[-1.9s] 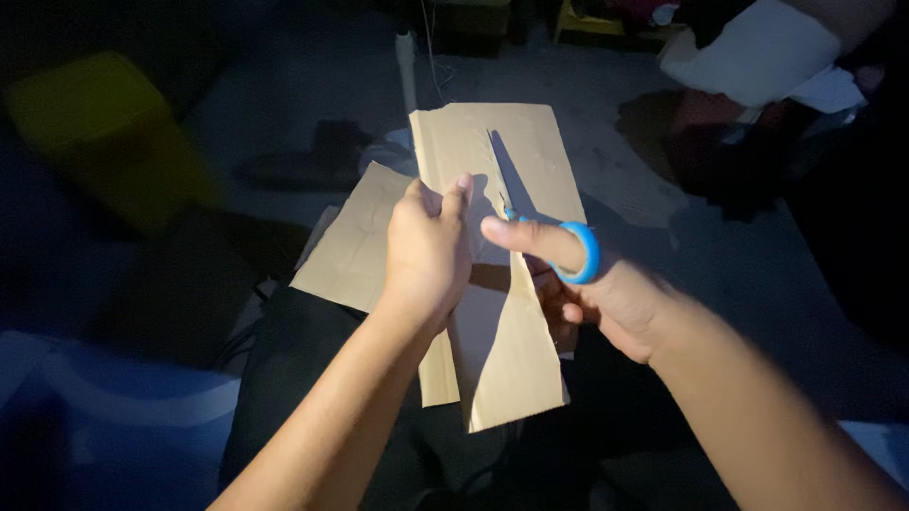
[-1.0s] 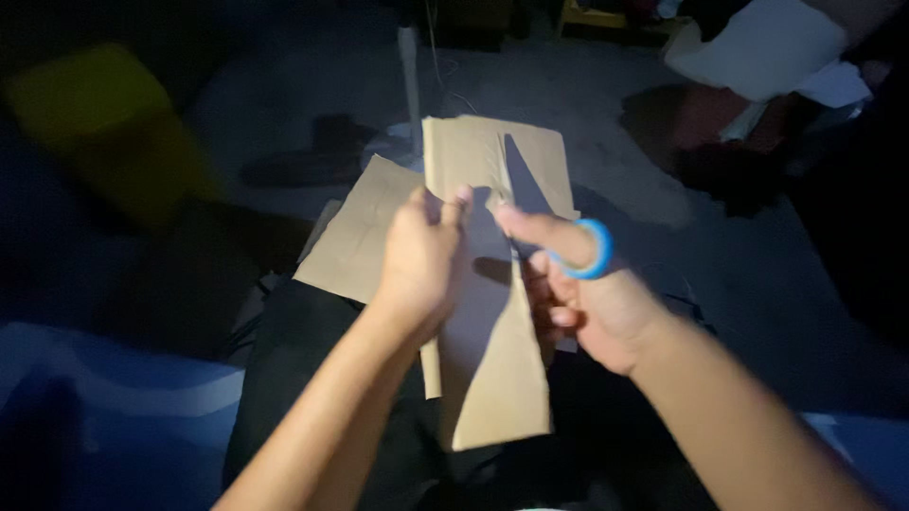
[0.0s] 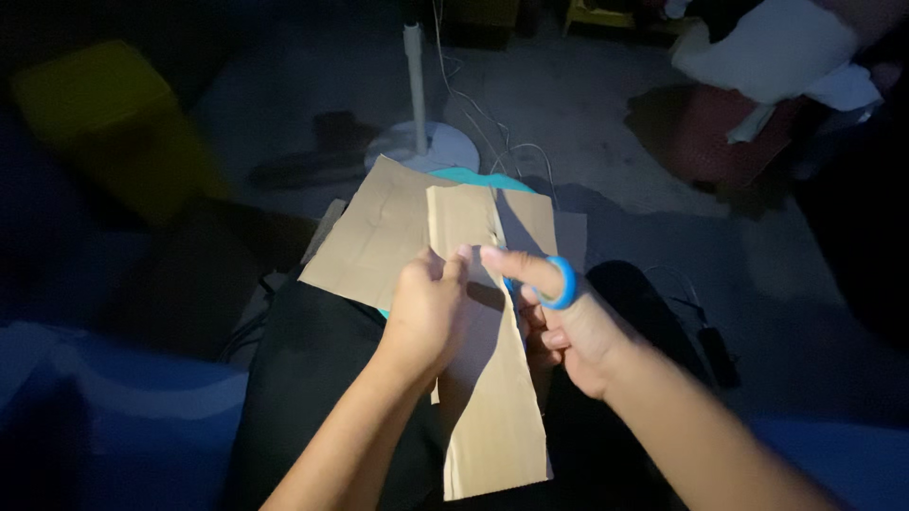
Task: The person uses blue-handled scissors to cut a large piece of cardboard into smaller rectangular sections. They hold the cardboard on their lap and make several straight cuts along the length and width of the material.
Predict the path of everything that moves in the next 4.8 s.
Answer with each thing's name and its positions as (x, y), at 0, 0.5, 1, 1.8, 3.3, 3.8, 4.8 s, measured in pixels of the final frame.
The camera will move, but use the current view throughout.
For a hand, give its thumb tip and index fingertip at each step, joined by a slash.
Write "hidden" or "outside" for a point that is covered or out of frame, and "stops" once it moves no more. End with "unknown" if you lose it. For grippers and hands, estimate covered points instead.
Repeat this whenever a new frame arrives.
blue-handled scissors: (511, 270) (498, 250) (509, 234) (505, 247) (541, 284) (658, 214) (582, 216)
wide rectangular cardboard piece: (497, 305) (491, 299) (494, 298) (488, 302) (512, 316) (575, 223) (446, 191)
narrow cardboard strip: hidden hidden hidden hidden (475, 343) (439, 274) (465, 299)
left hand: (465, 248)/(460, 274) (450, 236)/(462, 249) (466, 240)/(478, 261) (465, 237)/(469, 263) (465, 288)/(488, 306) (443, 262)/(412, 241) (438, 225)/(447, 233)
right hand: (493, 254)/(518, 307) (470, 260)/(479, 292) (490, 238)/(497, 275) (482, 269)/(475, 281) (520, 297)/(531, 305) (597, 250)/(617, 245) (561, 239)/(558, 271)

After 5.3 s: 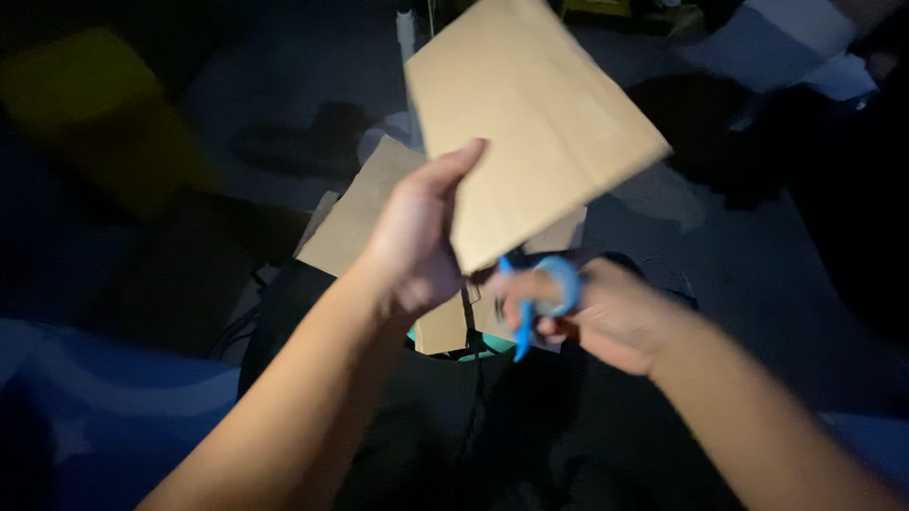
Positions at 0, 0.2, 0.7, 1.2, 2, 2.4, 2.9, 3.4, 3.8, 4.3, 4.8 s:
blue-handled scissors: (517, 288) (513, 294) (508, 283) (515, 296) (583, 249) (589, 289) (528, 242) stops
wide rectangular cardboard piece: (518, 125) (558, 127) (539, 127) (522, 140) (437, 139) (402, 97) (467, 95) (472, 91) (467, 91) (495, 104) (487, 99)
left hand: (474, 142)/(512, 169) (522, 138)/(541, 155) (515, 138)/(532, 155) (492, 167)/(511, 174) (420, 166)/(367, 144) (384, 120)/(360, 107) (426, 117)/(421, 111) (419, 105)/(420, 93) (412, 102)/(407, 89) (448, 115)/(437, 98) (442, 120)/(434, 102)
right hand: (501, 284)/(503, 304) (504, 310)/(495, 292) (514, 289)/(502, 286) (501, 287)/(497, 299) (543, 299)/(542, 298) (580, 310)/(560, 332) (515, 271)/(512, 299) (516, 281)/(532, 301) (508, 292)/(531, 303) (516, 274)/(519, 293) (506, 278)/(525, 295)

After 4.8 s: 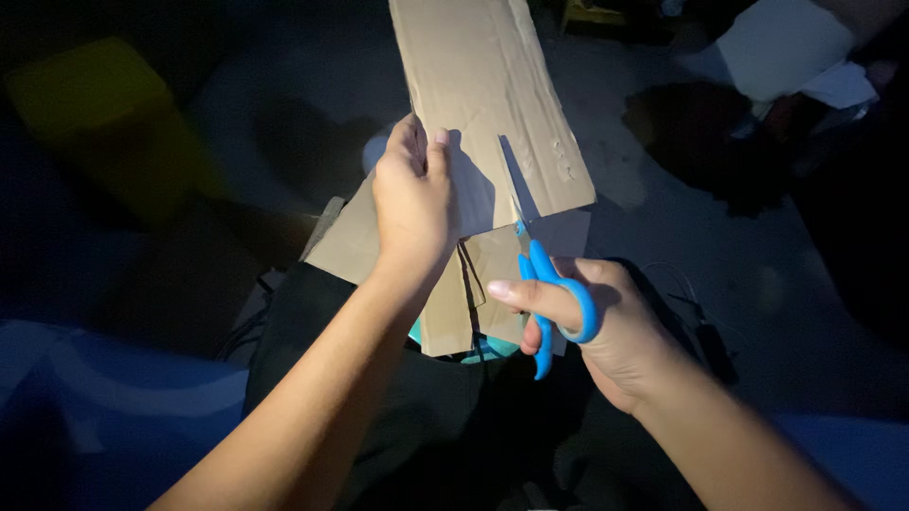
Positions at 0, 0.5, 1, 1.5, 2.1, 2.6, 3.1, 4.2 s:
wide rectangular cardboard piece: (486, 108) (484, 106) (488, 100) (462, 109) (474, 112) (487, 111) (499, 135) (499, 104)
left hand: (441, 129)/(433, 111) (438, 126)/(433, 108) (444, 130)/(443, 128) (420, 111)/(431, 122) (425, 105)/(433, 138) (460, 107)/(437, 130) (458, 122)/(449, 141) (451, 128)/(459, 149)
right hand: (502, 287)/(522, 304) (504, 296)/(525, 308) (495, 295)/(514, 300) (487, 305)/(505, 317) (485, 294)/(511, 323) (494, 266)/(522, 321) (489, 262)/(507, 295) (514, 285)/(514, 300)

